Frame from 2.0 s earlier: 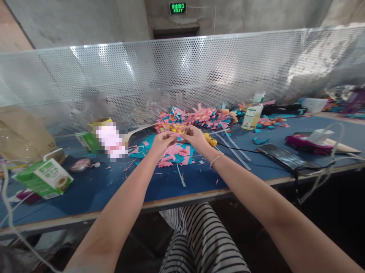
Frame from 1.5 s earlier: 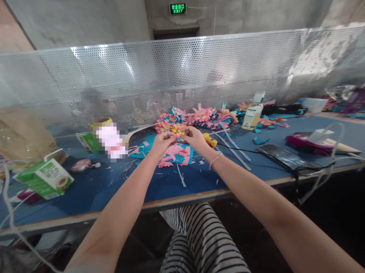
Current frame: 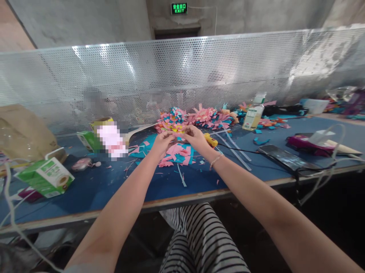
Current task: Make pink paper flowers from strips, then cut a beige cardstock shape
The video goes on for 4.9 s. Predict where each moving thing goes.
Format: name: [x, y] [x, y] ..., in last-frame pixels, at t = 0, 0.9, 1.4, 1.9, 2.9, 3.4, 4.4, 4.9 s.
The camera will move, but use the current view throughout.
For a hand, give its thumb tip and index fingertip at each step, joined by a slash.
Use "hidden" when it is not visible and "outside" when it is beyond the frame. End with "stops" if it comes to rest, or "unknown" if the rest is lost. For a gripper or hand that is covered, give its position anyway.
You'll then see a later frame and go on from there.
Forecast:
yellow hot glue gun: [211, 140] [211, 140] [211, 140] [211, 140] [202, 137] [200, 135] [195, 126] [196, 126]
pink paper flower: [177, 135] [178, 135] [178, 136] [176, 137] [168, 139] stops
left hand: [177, 137]/[175, 135] [179, 138]/[176, 135] [179, 137]/[175, 134] [175, 133]/[172, 135] [169, 137]/[168, 139] stops
right hand: [181, 135]/[183, 132] [182, 132]/[185, 134] [180, 134]/[184, 135] [181, 134]/[184, 135] [198, 143]/[207, 138] unknown

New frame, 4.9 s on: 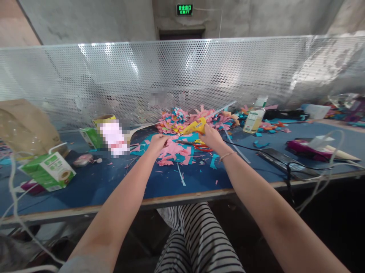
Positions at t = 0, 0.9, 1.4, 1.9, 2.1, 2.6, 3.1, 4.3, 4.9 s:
yellow hot glue gun: [197, 127] [215, 140] stops
pink paper flower: [170, 140] [169, 140] [169, 140] [169, 139] [169, 139] [171, 139] [173, 139] [178, 138] [178, 138]
pink paper strip: hidden hidden hidden [181, 151] [182, 150] [183, 141] [180, 138] stops
right hand: [201, 134]/[201, 129] [181, 153]/[185, 153] [184, 154]/[183, 154] [188, 153]/[183, 156] [186, 153]/[187, 158] [187, 149]/[187, 146] [185, 139]/[187, 139] stops

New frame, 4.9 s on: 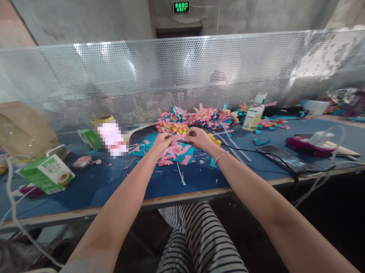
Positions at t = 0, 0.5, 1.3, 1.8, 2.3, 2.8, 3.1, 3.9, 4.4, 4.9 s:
right hand: [186, 137]/[188, 136] [186, 137]/[188, 133] [187, 135]/[187, 129] [186, 134]/[188, 129] [186, 134]/[188, 129] [188, 135]/[187, 128] [187, 135]/[187, 128] [186, 135]/[190, 132] stops

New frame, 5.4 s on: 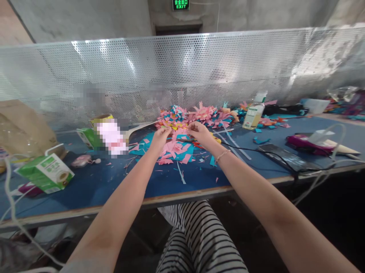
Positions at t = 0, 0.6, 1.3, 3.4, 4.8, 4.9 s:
yellow hot glue gun: [214, 138] [214, 138] [214, 138] [203, 128] [196, 120] [196, 120]
pink paper flower: [177, 132] [179, 135] [179, 136] [169, 136] stops
left hand: [172, 127]/[172, 132] [178, 134]/[177, 136] [178, 136]/[176, 137] [172, 134]/[170, 136] stops
right hand: [187, 132]/[190, 129] [183, 134]/[186, 131] [182, 135]/[185, 132] [203, 133]/[208, 128] [200, 129]/[200, 122] [201, 129]/[200, 122]

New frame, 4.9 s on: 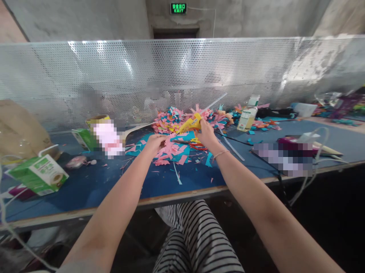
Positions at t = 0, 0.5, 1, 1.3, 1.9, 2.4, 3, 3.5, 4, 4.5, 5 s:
yellow hot glue gun: [192, 122] [194, 125] [209, 139] stops
pink paper strip: hidden hidden hidden [173, 152] [172, 139] [177, 136] [191, 130] [185, 132] [182, 133] [177, 135] [177, 135]
right hand: [197, 131]/[196, 124] [196, 133]/[200, 126] [177, 147]/[176, 144] [176, 151]/[173, 152] [175, 141]/[175, 139] [181, 136]/[184, 135] [193, 126]/[197, 127] [188, 132]/[189, 132] [186, 132]/[186, 133] [180, 138]/[182, 138] [181, 137]/[183, 137]

